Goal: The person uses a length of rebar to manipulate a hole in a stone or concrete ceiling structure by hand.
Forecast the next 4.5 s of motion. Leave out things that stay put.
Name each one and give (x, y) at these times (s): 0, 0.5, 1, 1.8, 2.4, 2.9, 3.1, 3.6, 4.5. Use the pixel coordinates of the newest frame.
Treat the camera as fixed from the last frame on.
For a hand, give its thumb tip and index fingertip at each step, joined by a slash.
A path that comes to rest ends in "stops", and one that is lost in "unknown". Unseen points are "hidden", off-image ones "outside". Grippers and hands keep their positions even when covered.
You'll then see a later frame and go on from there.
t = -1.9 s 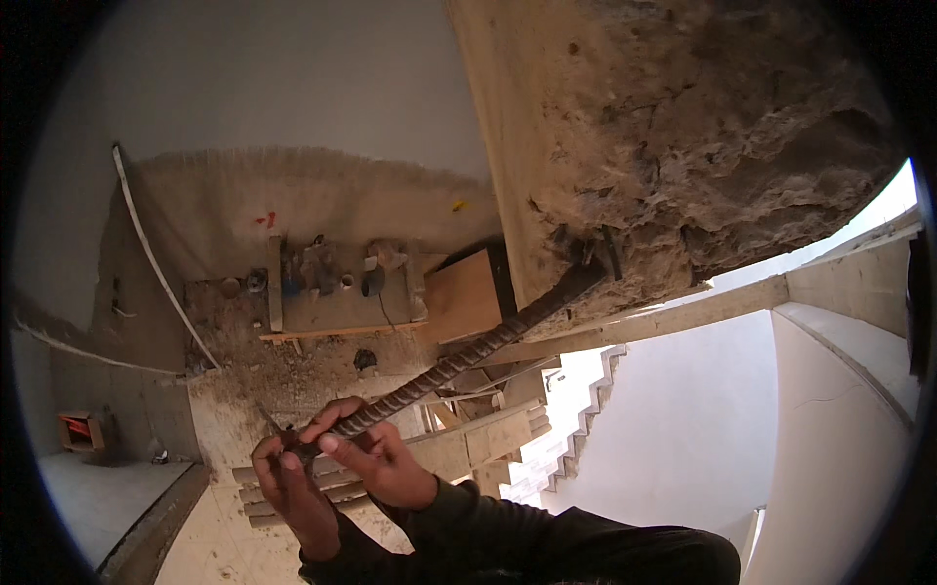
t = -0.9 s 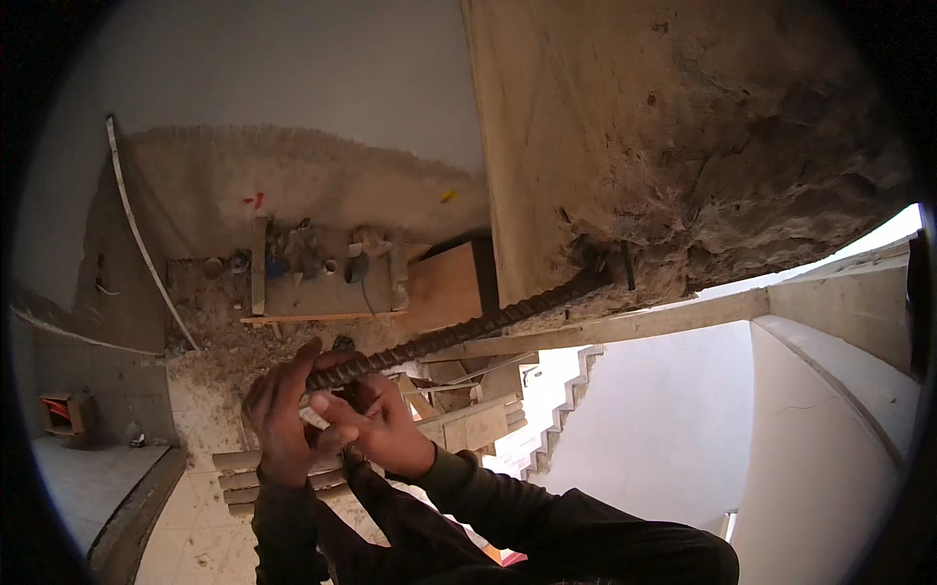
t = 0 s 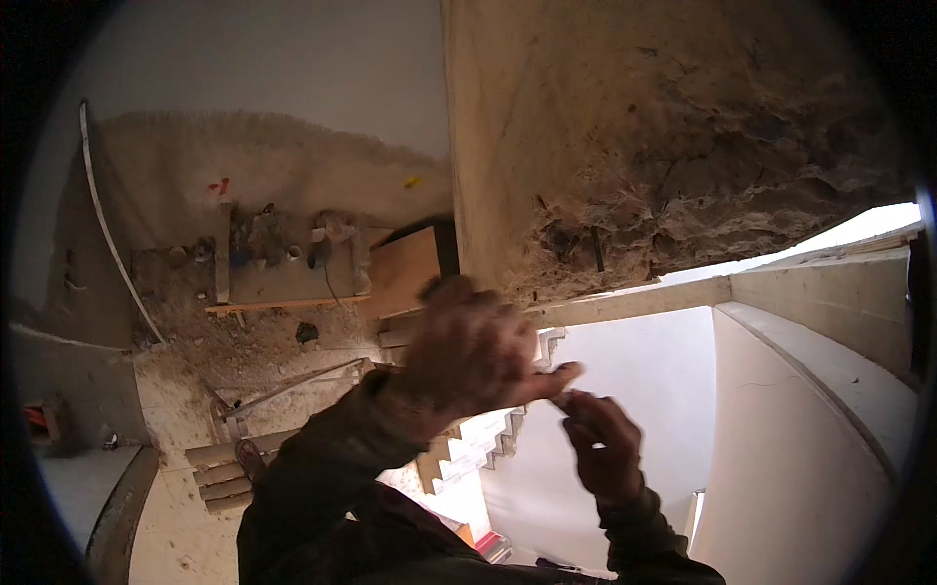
ribbed steel rebar tool: (558, 399) (668, 318) (674, 293) (678, 276) (674, 256) (668, 254) (673, 257) (673, 261) (557, 381)
left hand: (561, 375)/(513, 354) (599, 435)/(578, 419) (549, 432)/(532, 427) (530, 438)/(515, 435) (524, 410)/(515, 397) (585, 265)/(593, 240) (584, 263)/(593, 240) (578, 258)/(590, 236) (493, 428)/(489, 392)
right hand: (572, 426)/(575, 398) (709, 378)/(712, 351) (720, 333)/(711, 314) (739, 311)/(727, 322) (750, 272)/(747, 284) (746, 264)/(748, 256) (738, 268)/(742, 258) (739, 281)/(747, 277) (582, 396)/(601, 364)

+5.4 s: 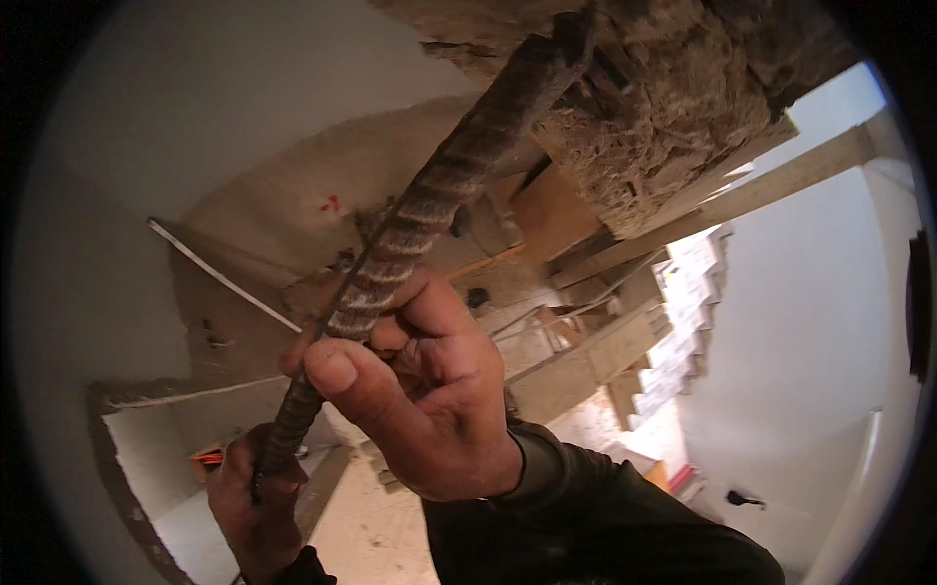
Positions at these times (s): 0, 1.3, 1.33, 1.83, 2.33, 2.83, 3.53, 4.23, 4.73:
ribbed steel rebar tool: (384, 271) (149, 198) (146, 190) (118, 182) (160, 276) (204, 303) (157, 284) (243, 415) (161, 386)
right hand: (325, 367)/(323, 303) (95, 399)/(135, 286) (82, 384)/(128, 276) unknown

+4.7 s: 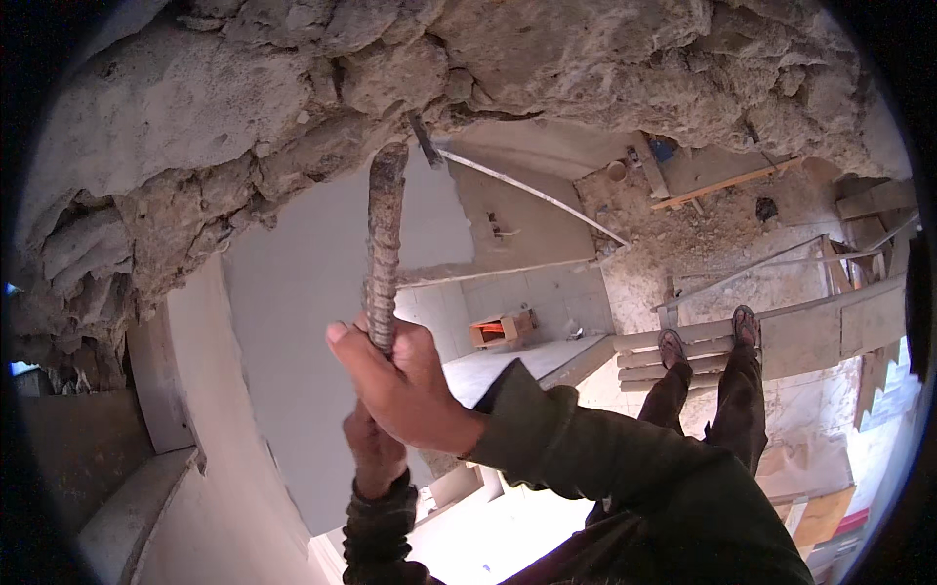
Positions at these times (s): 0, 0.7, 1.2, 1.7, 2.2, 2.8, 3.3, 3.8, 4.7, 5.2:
ribbed steel rebar tool: (381, 300) (337, 252) (350, 277) (370, 291) (402, 309) (343, 295) (355, 304) (405, 313) (473, 317) (433, 289)
left hand: (386, 402)/(383, 378) (295, 335)/(299, 324) (327, 423)/(324, 391) (348, 446)/(374, 439) (397, 478)/(414, 459) (288, 403)/(304, 421) (324, 449)/(352, 452) (407, 459)/(424, 464) (501, 428)/(520, 417) (434, 406)/(451, 405)
right hand: (341, 335)/(375, 371) (278, 252)/(302, 298) (287, 295)/(330, 358) (311, 324)/(362, 383) (332, 365)/(387, 411) (285, 287)/(315, 354) (299, 311)/(328, 384) (361, 355)/(408, 395) (449, 355)/(493, 381) (392, 304)/(415, 345)

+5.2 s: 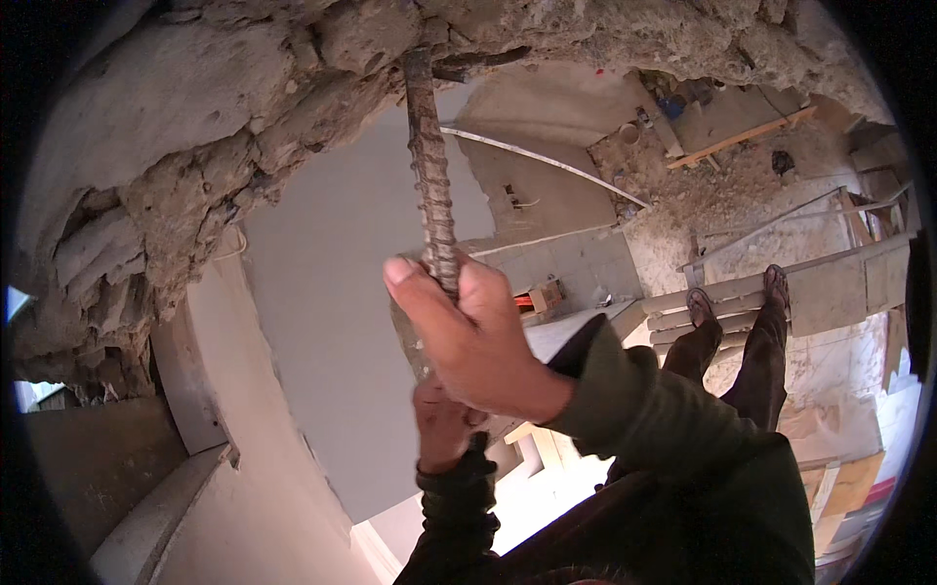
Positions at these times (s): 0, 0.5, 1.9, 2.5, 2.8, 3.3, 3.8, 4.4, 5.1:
ribbed steel rebar tool: (442, 256) (442, 237) (562, 192) (648, 296) (642, 241) (722, 176) (762, 150) (736, 229) (767, 227)
left hand: (457, 378)/(475, 377) (443, 343)/(459, 342) (582, 321)/(588, 298) (638, 340)/(650, 305) (637, 372)/(672, 313) (684, 351)/(695, 339) (742, 293)/(745, 281) (674, 343)/(674, 327) (694, 360)/(700, 340)
right hand: (398, 272)/(426, 313) (398, 266)/(426, 305) (509, 238)/(506, 231) (638, 198)/(647, 153) (624, 301)/(625, 283) (622, 284)/(640, 305) (672, 236)/(695, 251) (610, 307)/(622, 313) (649, 304)/(653, 312)

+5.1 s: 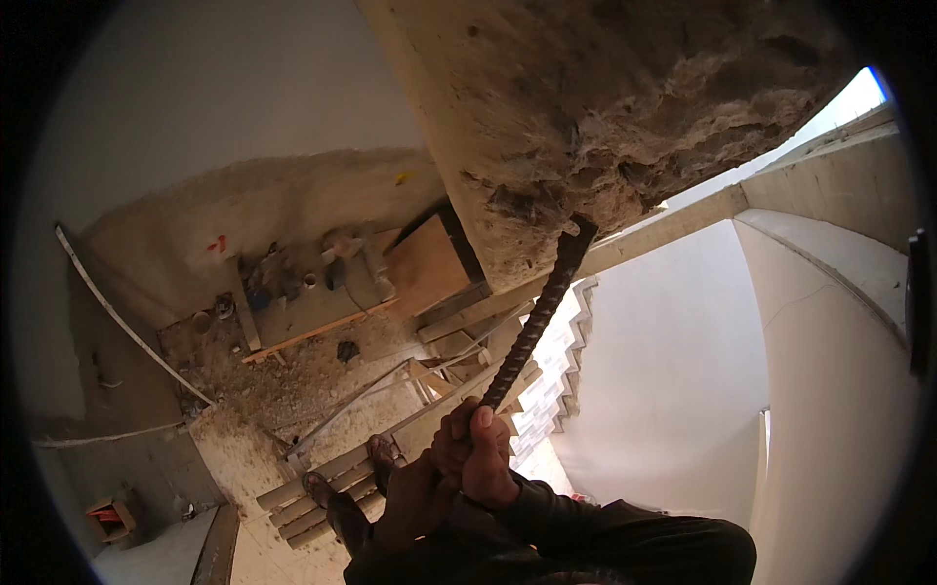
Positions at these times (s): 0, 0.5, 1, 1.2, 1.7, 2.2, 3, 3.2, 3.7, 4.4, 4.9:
ribbed steel rebar tool: (524, 348) (547, 331) (550, 313) (553, 316) (542, 315) (492, 313) (427, 305) (426, 305) (424, 319) (466, 305) (451, 355)
left hand: (462, 475)/(447, 465) (513, 435)/(481, 392) (552, 383)/(527, 347) (552, 379)/(530, 348) (529, 377)/(505, 353) (495, 355)/(479, 329) (489, 328)/(455, 298) (486, 328)/(451, 299) (496, 341)/(462, 317) (506, 312)/(480, 298) (510, 369)/(463, 333)
right hand: (488, 411)/(461, 433) (524, 406)/(501, 425) (521, 402)/(504, 419) (519, 411)/(498, 428) (481, 425)/(461, 407) (429, 418)/(428, 387) (425, 430)/(436, 383) (430, 420)/(437, 378) (436, 470)/(420, 433) (472, 399)/(478, 363) (468, 471)/(473, 426)

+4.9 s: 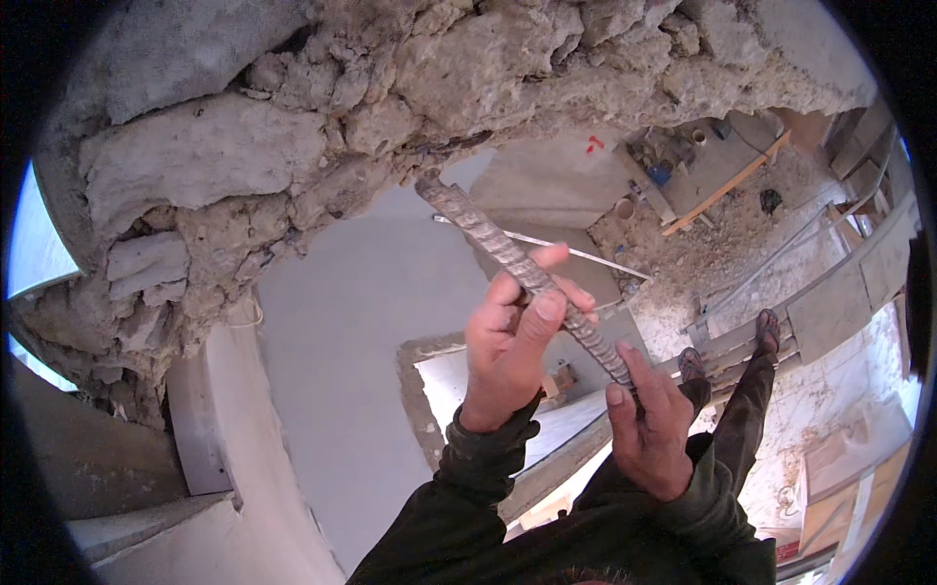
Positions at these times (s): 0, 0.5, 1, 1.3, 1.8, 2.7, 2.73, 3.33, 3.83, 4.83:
ribbed steel rebar tool: (536, 281) (547, 265) (553, 256) (542, 266) (511, 295) (454, 306) (453, 307) (475, 347) (514, 326) (504, 335)
left hand: (556, 300)/(554, 254) (551, 264)/(548, 230) (554, 247)/(550, 217) (537, 257)/(537, 225) (512, 277)/(506, 246) (453, 287)/(477, 278) (452, 286)/(476, 278) (475, 283)/(473, 254) (497, 263)/(487, 229) (474, 293)/(480, 251)
right hand: (617, 390)/(629, 344) (648, 382)/(656, 324) (653, 363)/(654, 304) (631, 387)/(639, 325) (583, 419)/(595, 353) (481, 439)/(480, 399) (483, 438)/(479, 408) (503, 465)/(505, 500) (577, 459)/(587, 492) (563, 455)/(564, 457)

